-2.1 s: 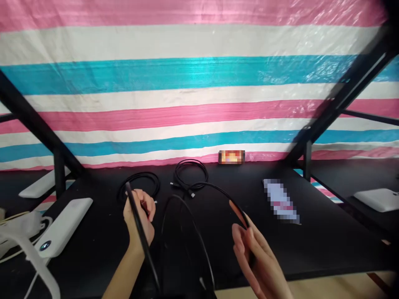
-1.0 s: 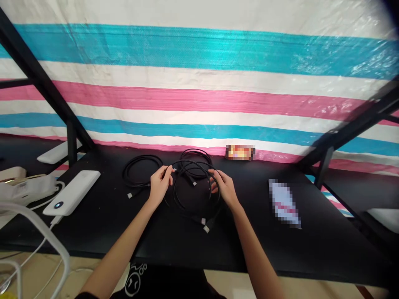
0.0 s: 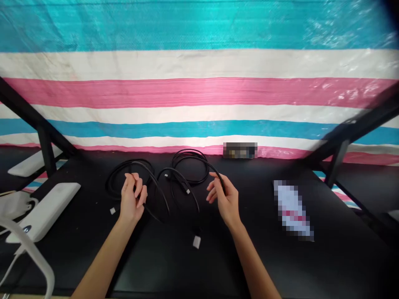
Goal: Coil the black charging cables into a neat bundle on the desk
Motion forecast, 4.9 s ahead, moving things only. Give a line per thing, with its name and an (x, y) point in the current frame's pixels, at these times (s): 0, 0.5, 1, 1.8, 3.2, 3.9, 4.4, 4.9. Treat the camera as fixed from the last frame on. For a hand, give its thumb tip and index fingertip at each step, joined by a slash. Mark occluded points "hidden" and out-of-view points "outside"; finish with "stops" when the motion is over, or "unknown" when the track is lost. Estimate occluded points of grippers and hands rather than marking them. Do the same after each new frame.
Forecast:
black charging cable: (180, 189) (177, 189) (186, 192) (188, 191) (181, 200) (190, 209) (185, 214) (185, 217)
left hand: (129, 173)/(138, 180) (141, 175)/(145, 182) (158, 177)/(162, 186) (176, 191)/(177, 197) (167, 185)/(165, 178) (176, 197)/(179, 188) (174, 193)/(176, 183) (173, 193)/(180, 187)
right hand: (216, 179)/(210, 174) (214, 178)/(207, 172) (201, 188)/(204, 170) (211, 181)/(207, 176) (199, 186)/(198, 176) (203, 186)/(203, 192) (194, 193)/(192, 180) (194, 190)/(191, 187)

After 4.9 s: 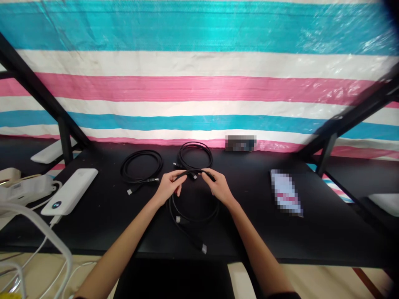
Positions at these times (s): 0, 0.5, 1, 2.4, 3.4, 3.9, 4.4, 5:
black charging cable: (195, 196) (202, 170) (194, 171) (194, 196) (188, 178) (196, 177) (197, 162) (204, 148)
left hand: (185, 175)/(189, 173) (170, 162)/(185, 163) (185, 172)/(184, 168) (190, 178)/(185, 183) (172, 171)/(163, 186) (184, 176)/(193, 193) (188, 168)/(189, 178) (203, 160)/(206, 162)
right hand: (203, 174)/(199, 172) (226, 162)/(219, 161) (208, 168)/(205, 167) (200, 176)/(198, 172) (204, 169)/(207, 185) (214, 163)/(212, 175) (214, 162)/(208, 161) (211, 165)/(214, 157)

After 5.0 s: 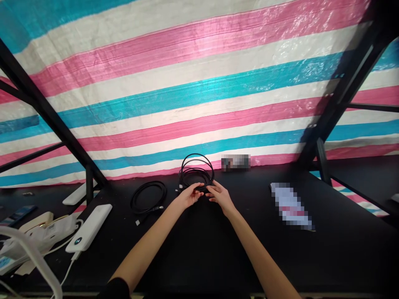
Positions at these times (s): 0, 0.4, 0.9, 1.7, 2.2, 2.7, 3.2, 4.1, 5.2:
black charging cable: (197, 173) (195, 181) (195, 182) (187, 183) stops
black charging cable: (148, 198) (148, 198) (148, 198) (148, 198) (144, 200) (140, 195) (183, 197) (187, 202) (188, 224)
left hand: (200, 184)/(203, 185) (197, 185)/(205, 197) (204, 197)/(202, 192) (148, 191)/(142, 184) (130, 196)/(132, 199) (148, 181)/(159, 185) (164, 185)/(172, 191) (158, 186)/(153, 202) (178, 198)/(183, 193)
right hand: (207, 187)/(209, 179) (207, 191)/(208, 183) (212, 191)/(214, 182) (211, 193)/(210, 187) (212, 194)/(209, 188) (199, 191)/(197, 188) (200, 190)/(199, 187) (207, 183)/(213, 197) (203, 187)/(198, 193)

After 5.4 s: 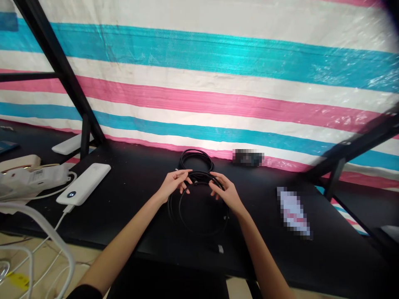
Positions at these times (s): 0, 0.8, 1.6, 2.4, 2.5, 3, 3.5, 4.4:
black charging cable: (199, 204) (207, 190) (202, 179) (197, 183) (197, 183) (195, 184) (196, 185) (194, 180)
left hand: (189, 173)/(193, 171) (175, 163)/(177, 159) (114, 149)/(115, 148) (162, 161)/(163, 163) (166, 159)/(167, 163) (155, 151)/(174, 151) (154, 152)/(174, 151) (163, 154)/(166, 161)
right hand: (212, 182)/(210, 174) (248, 172)/(239, 172) (233, 174)/(229, 179) (211, 183)/(212, 171) (212, 181)/(211, 174) (217, 177)/(213, 174) (216, 178)/(213, 175) (223, 174)/(216, 175)

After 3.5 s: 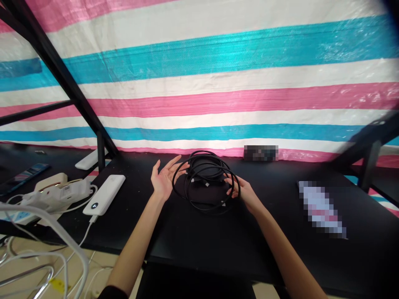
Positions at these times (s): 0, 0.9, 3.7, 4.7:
black charging cable: (206, 188) (205, 183) (236, 222) hidden
left hand: (162, 160)/(181, 157) (170, 161)/(174, 167) (137, 177)/(139, 193) outside
right hand: (226, 179)/(223, 175) (233, 175)/(226, 176) (398, 234)/(396, 260) unknown

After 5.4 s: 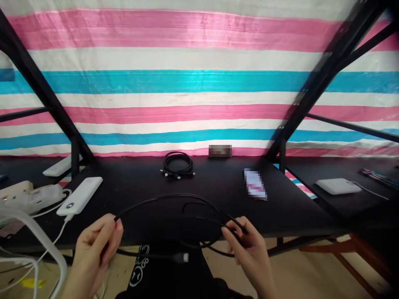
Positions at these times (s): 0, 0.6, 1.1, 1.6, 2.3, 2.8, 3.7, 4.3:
black charging cable: (187, 219) (184, 185) (172, 158) (178, 161) (175, 178) (187, 246) (183, 234) (185, 228)
left hand: (115, 218)/(112, 238) (173, 185)/(174, 185) (126, 158)/(127, 157) (121, 170)/(122, 169) (115, 206)/(113, 208) (166, 250)/(169, 246) (171, 244)/(168, 244) (165, 233)/(161, 240)
right hand: (223, 228)/(230, 233) (190, 185)/(200, 192) (200, 157)/(209, 164) (206, 154)/(213, 163) (210, 175)/(219, 183) (204, 235)/(225, 247) (202, 240)/(201, 218) (204, 223)/(212, 231)

